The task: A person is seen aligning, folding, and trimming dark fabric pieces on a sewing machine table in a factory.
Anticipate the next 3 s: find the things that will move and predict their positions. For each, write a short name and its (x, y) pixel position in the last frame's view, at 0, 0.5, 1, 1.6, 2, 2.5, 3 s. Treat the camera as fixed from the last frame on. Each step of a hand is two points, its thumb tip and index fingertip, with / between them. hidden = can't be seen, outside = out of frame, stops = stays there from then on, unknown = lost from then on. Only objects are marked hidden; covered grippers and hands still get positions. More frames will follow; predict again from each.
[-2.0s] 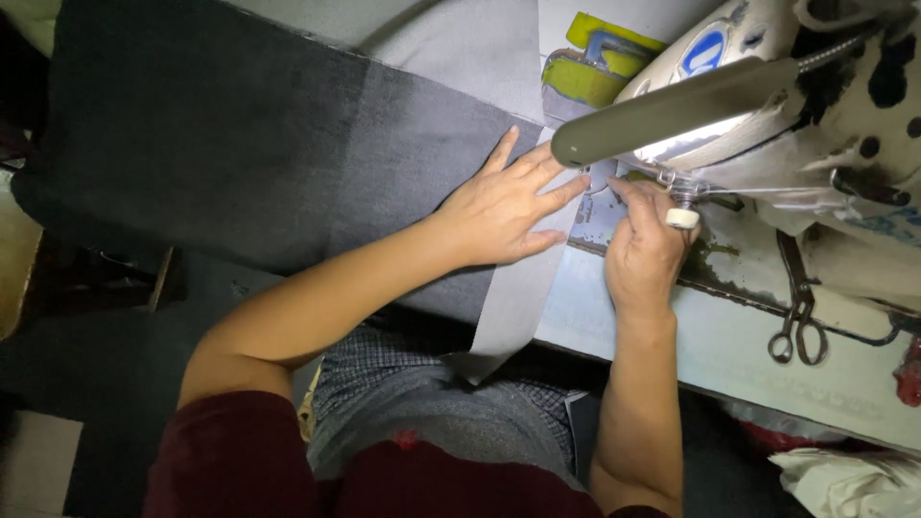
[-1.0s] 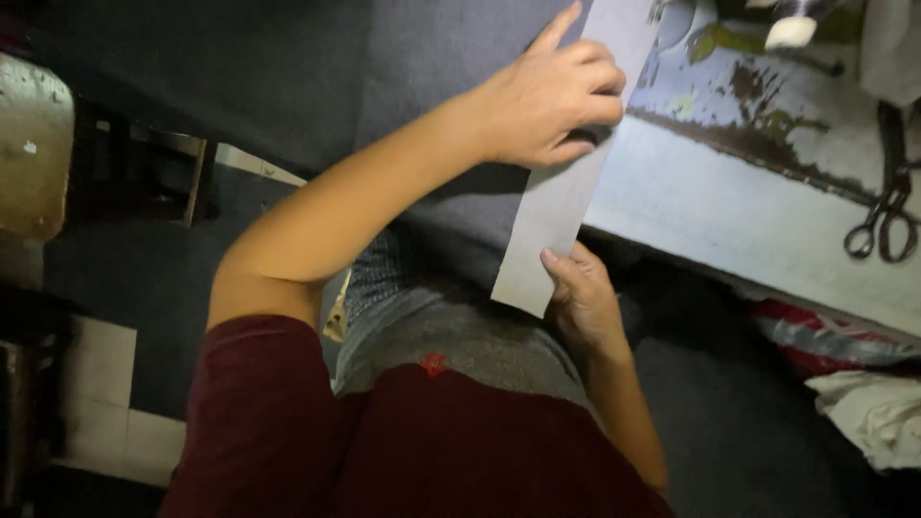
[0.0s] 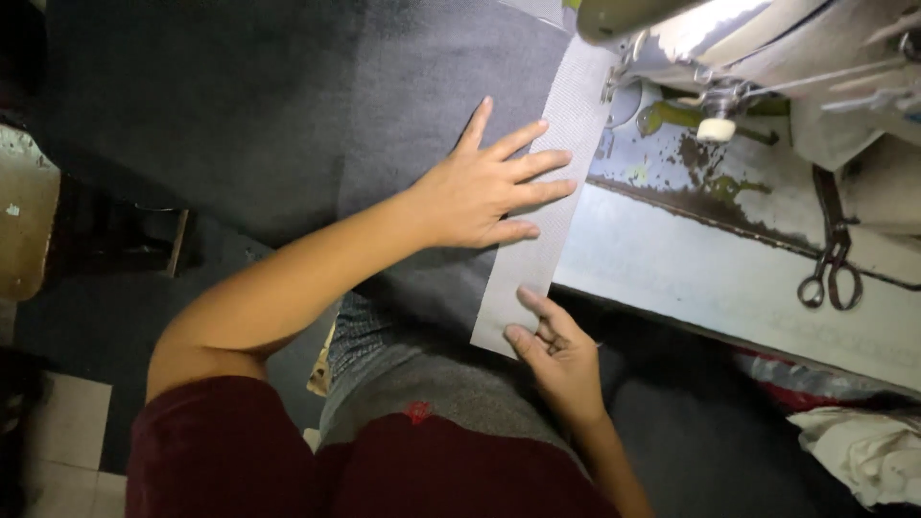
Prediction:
dark denim panel: (302, 122) (298, 72) (310, 106) (316, 116) (309, 79) (306, 57) (302, 49)
light grey fabric strip: (553, 209) (544, 109) (562, 133) (575, 138) (567, 67) outside outside
left hand: (541, 237)/(575, 185) (555, 159)/(589, 108) (537, 224)/(566, 191) (535, 242)/(561, 214) (542, 191)/(572, 162) (553, 155)/(570, 144) (550, 142)/(567, 141)
right hand: (510, 332)/(522, 292) (530, 255)/(541, 218) (579, 244)/(571, 221) (557, 282)/(557, 273) (594, 242)/(572, 217) (624, 182)/(591, 161) (625, 175)/(592, 149)

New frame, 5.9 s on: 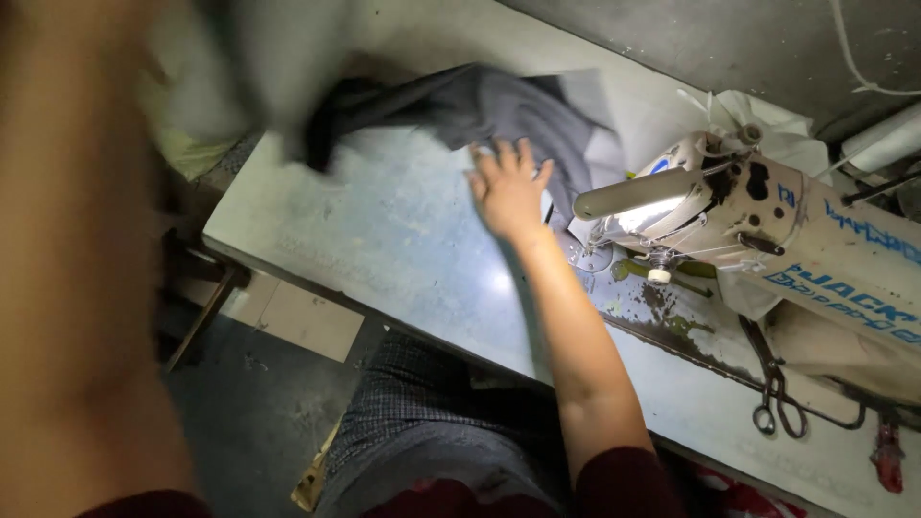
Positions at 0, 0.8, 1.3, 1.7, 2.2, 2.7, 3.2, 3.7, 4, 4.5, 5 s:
dark denim panel: (489, 104) (598, 173) stops
dark denim panel: hidden (418, 211) (450, 222) (411, 249) (416, 250) (425, 255) (418, 233) (425, 219) (429, 215) (440, 213) (438, 216)
light grey fabric strip: hidden hidden hidden hidden hidden (603, 389) (535, 335) (528, 332) (531, 328) (541, 334) (541, 339)
right hand: (473, 179)/(475, 153) (546, 284)/(548, 269) (622, 332)/(613, 309) (540, 431)/(511, 410) (552, 423)/(568, 408) (541, 466)/(585, 418) (497, 400)/(495, 353) (575, 301)/(583, 284) (600, 299)/(594, 288) (595, 299)/(602, 290) (599, 305)/(611, 292)

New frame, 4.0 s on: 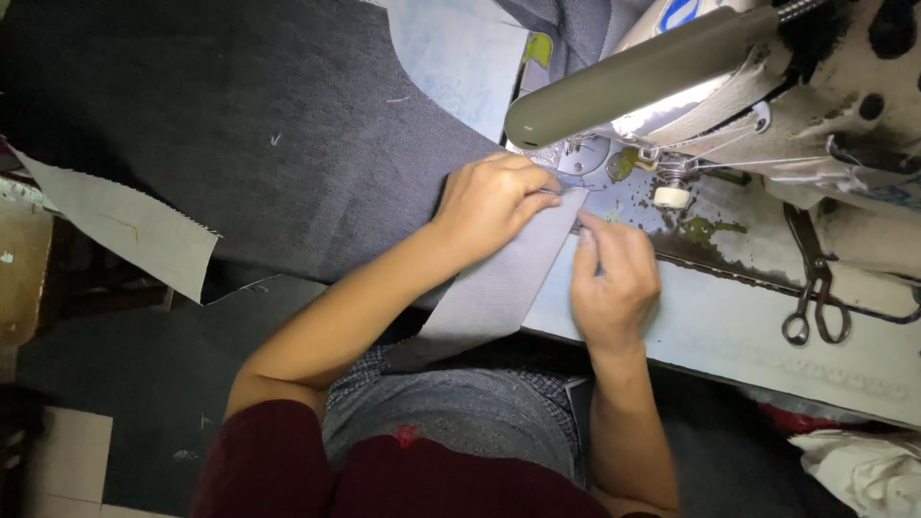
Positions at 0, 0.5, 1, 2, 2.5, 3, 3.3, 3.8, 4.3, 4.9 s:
dark denim panel: (288, 165) (308, 157) (310, 160) (223, 209) (223, 209) (223, 209) (263, 225) (276, 189) (290, 178) (280, 172)
light grey fabric strip: (497, 281) (512, 286) (511, 291) (462, 208) (496, 210) (481, 252) (508, 296) (507, 282) (503, 298) (505, 279)
left hand: (556, 200)/(554, 191) (578, 218)/(571, 169) (569, 207)/(573, 207) unknown
right hand: (590, 231)/(582, 214) (583, 229)/(593, 215) (590, 236)/(606, 216) (484, 323)/(506, 303) (546, 339)/(525, 320) (481, 394)/(487, 384) (567, 330)/(563, 344) (553, 240)/(572, 205) (573, 233)/(575, 201) (609, 190)/(575, 166)

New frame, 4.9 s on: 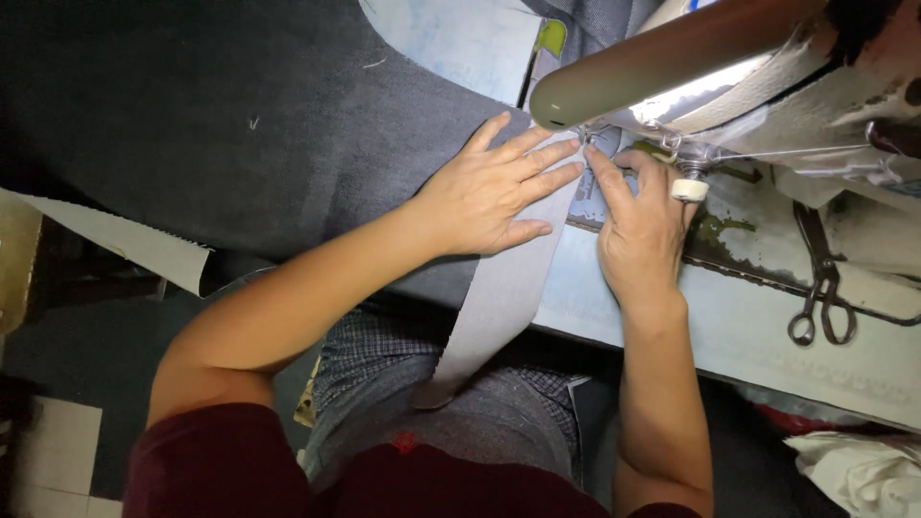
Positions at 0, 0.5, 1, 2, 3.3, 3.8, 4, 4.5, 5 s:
dark denim panel: (281, 151) (274, 164) (270, 251) (300, 257) (240, 272) (245, 218) (249, 180) stops
light grey fabric strip: (511, 273) (511, 271) (515, 281) (516, 274) (510, 304) (508, 296) (511, 278) (517, 233) (523, 224)
left hand: (550, 227)/(579, 167) (551, 213)/(583, 177) (498, 309)/(526, 297) (468, 418)/(473, 411) (435, 361)/(443, 335) (522, 264)/(554, 237) (529, 262)/(555, 217) (520, 192)/(553, 176) (516, 268)/(555, 224)
right hand: (623, 182)/(587, 157) (574, 328)/(560, 328) (493, 364)/(482, 338) (495, 388)/(505, 359) (495, 460)/(483, 455) (492, 430)/(484, 437) (498, 416)/(489, 419) (511, 361)/(499, 362) (513, 368)/(510, 367)

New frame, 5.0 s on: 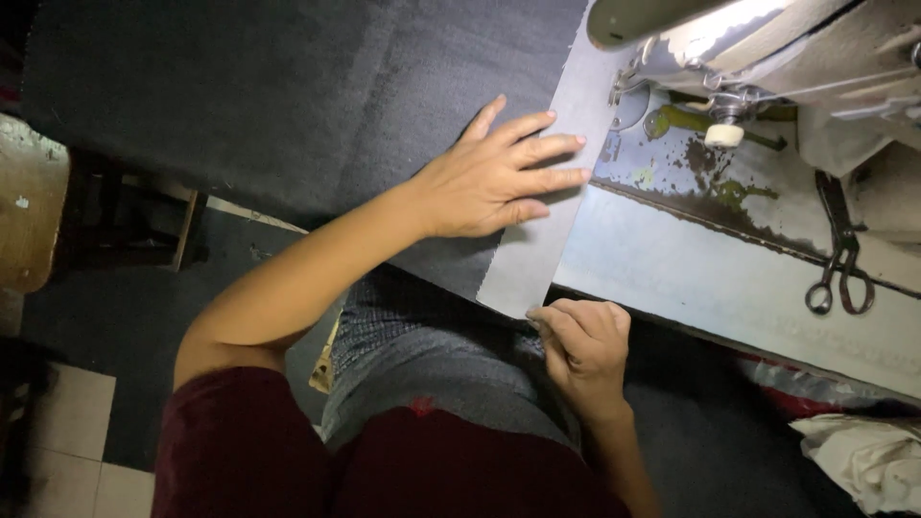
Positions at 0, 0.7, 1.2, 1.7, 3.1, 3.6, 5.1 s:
dark denim panel: (309, 101) (315, 42) (310, 34) (326, 38) outside (246, 28) (186, 77)
light grey fabric strip: (555, 173) (573, 87) (581, 71) (583, 73) outside outside (501, 128)
black metal scissors: (842, 249) (842, 249) (842, 249) (842, 249) (835, 241) (797, 285) (622, 245)
left hand: (548, 212)/(586, 174) (571, 157)/(576, 151) (533, 142)/(555, 147) (559, 170)/(555, 175) outside (583, 74)/(601, 29) (488, 170)/(474, 136)
right hand: (538, 316)/(535, 315) (562, 234)/(562, 230) (614, 200)/(601, 177) (609, 200)/(581, 188) (822, 287)/(835, 265) (780, 332)/(806, 320) (606, 258)/(617, 283)

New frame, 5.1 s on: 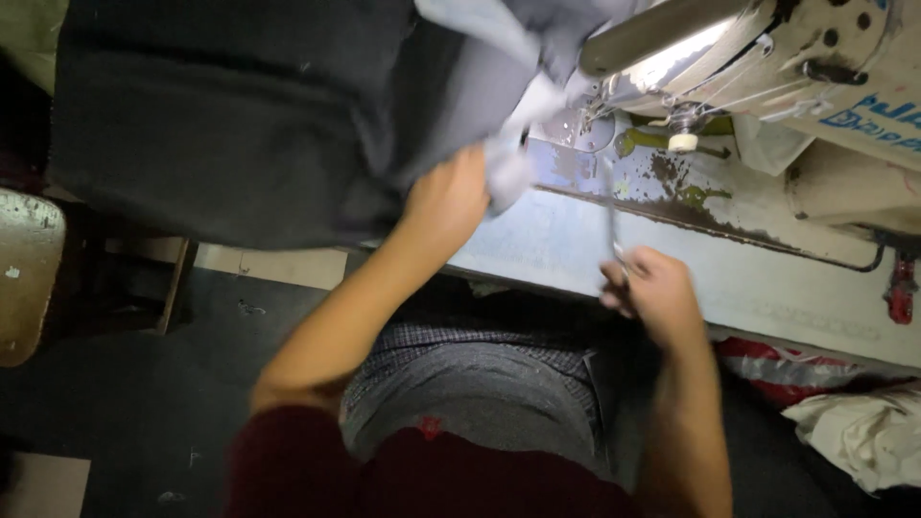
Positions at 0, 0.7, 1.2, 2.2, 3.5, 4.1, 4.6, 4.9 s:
dark denim panel: (554, 26) (467, 39) (470, 73) (439, 209) (403, 182) (403, 165) (402, 148) (399, 134)
light grey fabric strip: hidden (571, 91) (587, 101) (557, 195) (605, 203) (604, 184) (604, 172) (601, 155)
dark denim panel: (273, 122) (442, 365) (462, 324) stops
light grey fabric strip: (511, 151) (553, 349) (562, 326) stops
black metal scissors: (616, 245) (740, 258) stops
left hand: (493, 193)/(479, 165) (512, 323)/(517, 330) (428, 138)/(442, 121) (556, 89)/(561, 84) (560, 203)/(582, 154) (560, 182)/(578, 134) (563, 163)/(578, 114) (566, 141)/(587, 93)
right hand: (604, 258)/(616, 280) (480, 200)/(501, 160) (535, 210)/(560, 218) (545, 342)/(530, 338) (582, 239)/(595, 201) (582, 221)/(597, 183) (592, 202)/(597, 165) (602, 195)/(595, 158)

